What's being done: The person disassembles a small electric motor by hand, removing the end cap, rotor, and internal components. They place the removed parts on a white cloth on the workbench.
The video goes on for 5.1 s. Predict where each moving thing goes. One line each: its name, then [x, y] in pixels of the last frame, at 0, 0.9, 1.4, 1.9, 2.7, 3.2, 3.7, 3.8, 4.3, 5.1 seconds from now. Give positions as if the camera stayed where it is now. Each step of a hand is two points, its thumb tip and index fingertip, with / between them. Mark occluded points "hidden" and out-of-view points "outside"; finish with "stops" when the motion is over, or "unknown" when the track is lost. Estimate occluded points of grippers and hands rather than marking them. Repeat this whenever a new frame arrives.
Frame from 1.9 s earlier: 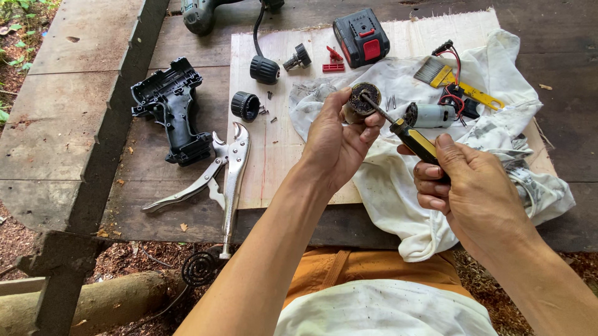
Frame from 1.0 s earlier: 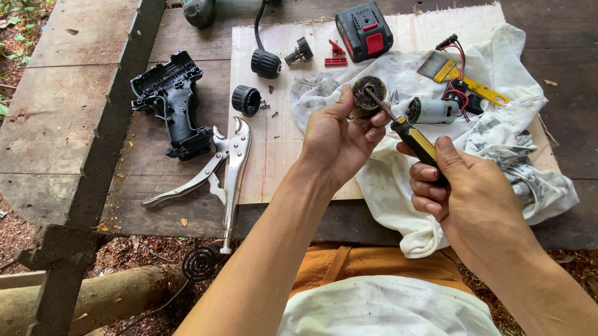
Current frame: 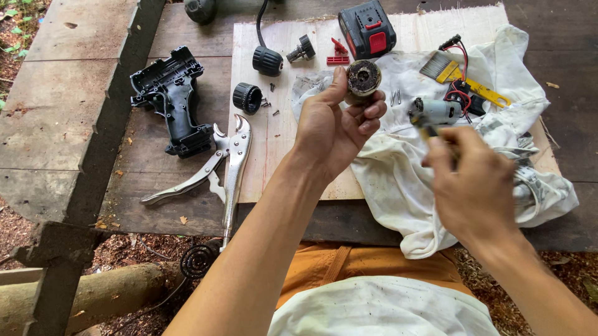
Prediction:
cylindrical metal gearbox housing: [362, 81] [389, 85] [385, 86] [385, 83] [380, 89] [379, 79] [382, 83] [381, 82] [377, 82] [378, 87]
black and yellow screwdriver: [432, 136] [407, 144] stops
left hand: [336, 69]/[368, 83] [371, 67]/[388, 83] [366, 73]/[380, 87] [364, 70]/[379, 85] [361, 80]/[372, 86] [356, 71]/[376, 79] [362, 71]/[377, 80] [362, 71]/[377, 80] [353, 76]/[377, 86] [363, 73]/[384, 85]
right hand: [436, 143]/[435, 147] [398, 76]/[410, 64] [393, 77]/[406, 74] [397, 77]/[410, 71] [393, 80]/[406, 80] [403, 78]/[405, 67] [396, 74]/[400, 65] [397, 76]/[402, 66] [398, 70]/[397, 60] [388, 88]/[397, 79]

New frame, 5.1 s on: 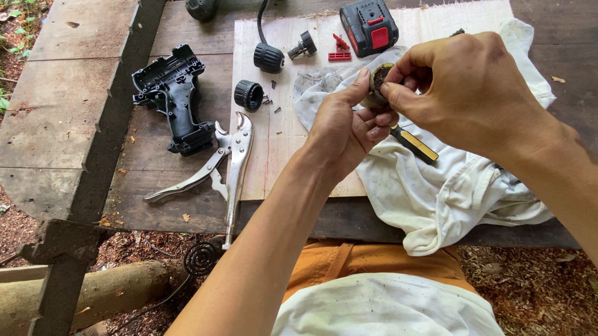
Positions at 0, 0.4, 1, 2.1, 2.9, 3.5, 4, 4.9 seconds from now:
cylindrical metal gearbox housing: [379, 85] [379, 88] [380, 102] [376, 104] [376, 119] [391, 100] [389, 106] [383, 96]
left hand: [364, 71]/[386, 82] [363, 72]/[387, 85] [369, 79]/[384, 102] [373, 79]/[374, 105] [375, 92]/[377, 123] [382, 75]/[390, 102] [382, 86]/[395, 100] [379, 72]/[385, 94]
right hand: [390, 86]/[399, 77] [395, 86]/[397, 74] [397, 103]/[399, 91] [388, 107]/[397, 95] [395, 121]/[396, 109] [412, 88]/[416, 76] [411, 94]/[415, 82] [402, 94]/[408, 87]

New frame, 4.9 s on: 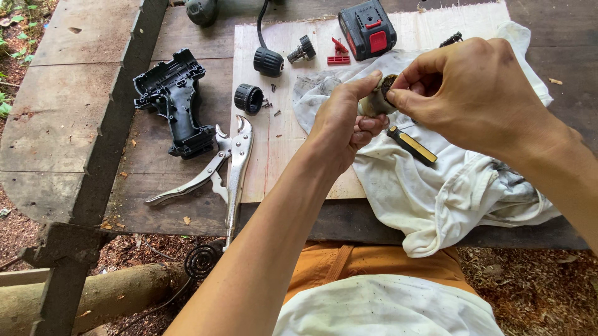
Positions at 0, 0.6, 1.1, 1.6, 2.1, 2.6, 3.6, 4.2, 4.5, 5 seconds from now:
cylindrical metal gearbox housing: [379, 96] [382, 97] [380, 93] [373, 101] [378, 97] [386, 85] [385, 91] stops
left hand: [375, 72]/[381, 94] [380, 71]/[382, 98] [375, 67]/[383, 93] [367, 78]/[377, 99] [373, 70]/[379, 93] [375, 62]/[385, 86] [377, 68]/[390, 93] [376, 72]/[393, 104] [375, 72]/[392, 100] [371, 74]/[391, 94]
right hand: [398, 93]/[403, 86] [395, 93]/[401, 94] [393, 92]/[399, 92] [388, 100]/[389, 99] [394, 97]/[394, 85] [407, 69]/[410, 55] [410, 79]/[405, 62] [406, 80]/[404, 66] [405, 82]/[404, 68] [418, 66]/[418, 58]

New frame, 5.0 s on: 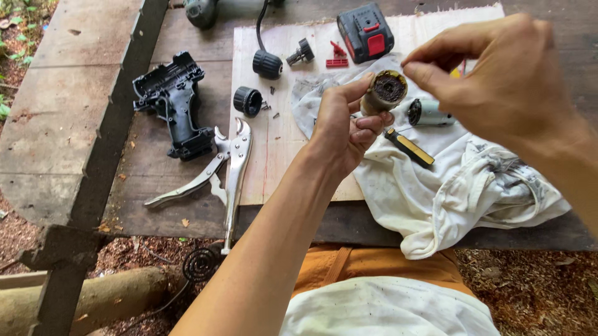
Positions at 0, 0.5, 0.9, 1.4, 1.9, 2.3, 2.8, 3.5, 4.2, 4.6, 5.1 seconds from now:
cylindrical metal gearbox housing: [384, 92] [379, 95] [379, 94] [381, 86] [381, 87] [379, 87] [382, 94] [369, 98] [350, 99] [353, 98] [354, 104]
flat notched metal washer plate: hidden hidden hidden hidden hidden hidden [389, 88] [381, 111] [375, 129] [377, 127] [383, 91]
left hand: [370, 75]/[389, 94] [371, 75]/[384, 90] [372, 75]/[379, 92] [361, 71]/[380, 84] [361, 71]/[378, 80] [363, 67]/[380, 87] [371, 68]/[381, 95] [356, 79]/[364, 107] [335, 79]/[351, 104] [340, 80]/[353, 105] [341, 84]/[352, 106]
right hand: [415, 65]/[415, 58] [399, 94]/[403, 82] [390, 107]/[394, 103] [414, 71]/[415, 65] [419, 76]/[420, 66] [422, 78]/[408, 69] [408, 82]/[396, 84] [407, 84]/[395, 92] [383, 138]/[369, 120] [383, 143]/[375, 120] [388, 112]/[385, 79]

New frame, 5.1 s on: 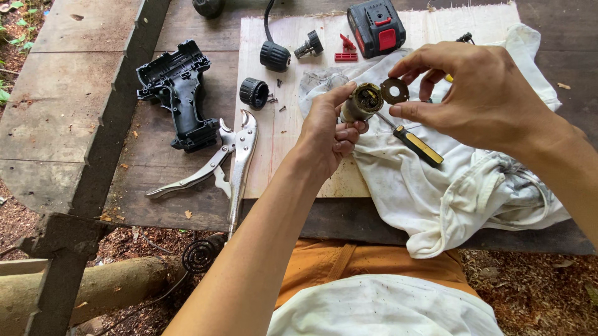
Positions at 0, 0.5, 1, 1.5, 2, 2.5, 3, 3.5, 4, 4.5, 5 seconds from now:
cylindrical metal gearbox housing: [363, 103] [364, 98] [371, 96] [378, 91] [384, 89] [381, 90] [381, 99] [384, 102] [386, 93] [384, 92] [379, 90]
flat notched metal washer plate: [394, 91] [407, 70] [419, 68] [398, 66] [393, 69] stops
dark metal ring gear: hidden hidden hidden hidden hidden hidden hidden hidden [401, 85] [419, 56] [448, 55]
left hand: [349, 81]/[360, 104] [349, 78]/[361, 104] [356, 77]/[368, 99] [362, 72]/[377, 92] [367, 69]/[384, 90] [366, 69]/[384, 92] [376, 74]/[379, 96] [377, 77]/[381, 102] [373, 73]/[386, 98] [368, 71]/[382, 99] [363, 70]/[378, 96]
right hand: [399, 112]/[397, 77] [428, 63]/[406, 75] [433, 59]/[423, 68] [407, 63]/[405, 63] [421, 58]/[418, 53] [405, 93]/[401, 80] [403, 104]/[406, 90] [401, 111]/[402, 90] [412, 98]/[413, 87] [430, 69]/[423, 71] [463, 58]/[444, 69]

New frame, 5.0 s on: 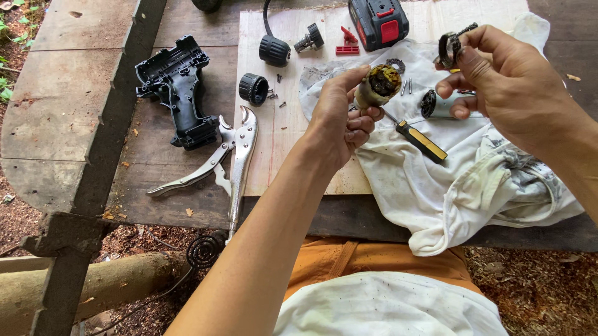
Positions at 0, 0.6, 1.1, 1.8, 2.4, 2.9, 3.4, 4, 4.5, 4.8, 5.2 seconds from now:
cylindrical metal gearbox housing: [378, 86] [359, 81] [374, 79] [377, 84] [372, 88] [372, 91] [365, 86] [370, 88] [369, 86] stops
dark metal ring gear: [449, 49] [382, 142] [377, 154] stops
left hand: [362, 66]/[378, 93] [343, 62]/[362, 86] [355, 56]/[374, 83] [361, 63]/[374, 83] [361, 67]/[370, 91] [361, 70]/[371, 90] [347, 70]/[358, 88] [352, 69]/[368, 88] [350, 69]/[368, 88] [348, 69]/[366, 88] [350, 64]/[369, 79]
right hand: [465, 52]/[446, 64] [391, 152]/[396, 138] [385, 167]/[388, 150] [397, 79]/[400, 60] [395, 87]/[406, 76] [394, 88]/[403, 74] [406, 124]/[416, 114] [387, 143]/[399, 131] [393, 146]/[395, 136] [392, 146]/[397, 133] [421, 71]/[423, 57]

